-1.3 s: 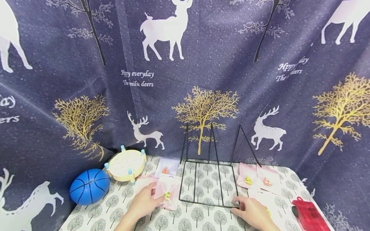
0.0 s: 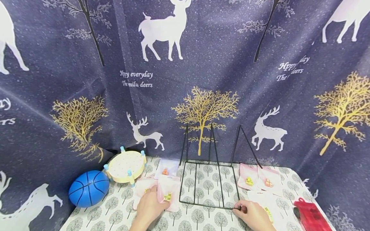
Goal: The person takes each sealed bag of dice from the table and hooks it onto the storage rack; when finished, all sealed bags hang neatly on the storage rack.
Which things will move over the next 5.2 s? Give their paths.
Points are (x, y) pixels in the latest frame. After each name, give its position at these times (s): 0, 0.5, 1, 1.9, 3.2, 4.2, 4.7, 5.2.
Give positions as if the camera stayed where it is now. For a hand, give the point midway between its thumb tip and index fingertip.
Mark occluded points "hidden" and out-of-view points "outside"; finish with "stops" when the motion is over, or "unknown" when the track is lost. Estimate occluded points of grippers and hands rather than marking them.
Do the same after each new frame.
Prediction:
pink sealed bag of yellow dice: (169, 193) (170, 192) (171, 191) (171, 186) (178, 184) (181, 173) (183, 162) (185, 150)
left hand: (162, 196) (163, 197) (165, 193) (165, 190) (172, 188) (175, 177) (178, 166) (181, 154)

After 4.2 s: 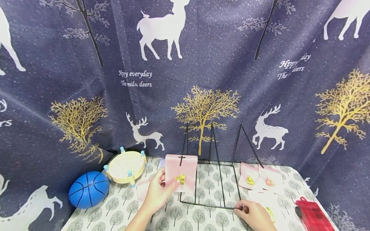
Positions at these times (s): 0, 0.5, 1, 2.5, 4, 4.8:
pink sealed bag of yellow dice: (181, 173) (184, 162) (186, 149) (186, 138) stops
left hand: (176, 177) (179, 166) (181, 154) (180, 146) (158, 180) (142, 194)

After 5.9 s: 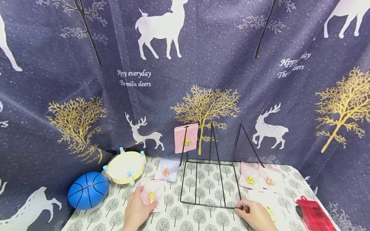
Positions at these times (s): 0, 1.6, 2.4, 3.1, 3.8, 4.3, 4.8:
pink sealed bag of yellow dice: (151, 195) (157, 195) (161, 187) (169, 185) (178, 182) (179, 177) (180, 171)
left hand: (148, 196) (148, 194) (152, 188) (158, 188) (167, 184) (168, 180) (170, 174)

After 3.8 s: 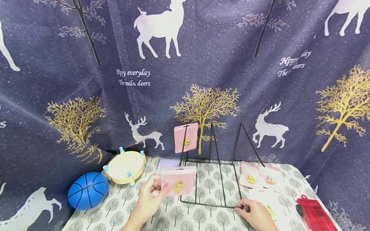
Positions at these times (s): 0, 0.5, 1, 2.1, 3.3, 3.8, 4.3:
pink sealed bag of yellow dice: (178, 182) (179, 177) (180, 171) (185, 148) (186, 141) stops
left hand: (167, 184) (168, 179) (170, 174) (177, 151) (178, 145) (174, 150) (168, 156)

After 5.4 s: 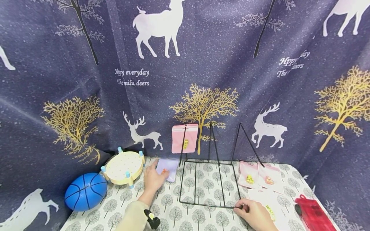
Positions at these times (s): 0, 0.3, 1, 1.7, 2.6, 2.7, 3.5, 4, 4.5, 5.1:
lavender sealed bag of orange dice: (168, 169) (168, 170) (166, 172) (166, 180) (158, 180) (158, 180) (164, 186) (175, 192) (190, 194) (208, 185)
left hand: (161, 167) (162, 168) (160, 172) (158, 178) (155, 180) (155, 181) (161, 188) (170, 196) (185, 197) (203, 189)

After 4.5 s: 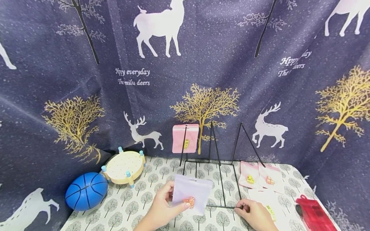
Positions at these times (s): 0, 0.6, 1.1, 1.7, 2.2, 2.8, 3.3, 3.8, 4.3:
lavender sealed bag of orange dice: (192, 194) (209, 186) (216, 180) (217, 174) (216, 163) (214, 149) (213, 143) stops
left hand: (186, 196) (204, 188) (210, 183) (212, 178) (211, 166) (210, 152) (209, 146) (207, 148) (204, 157)

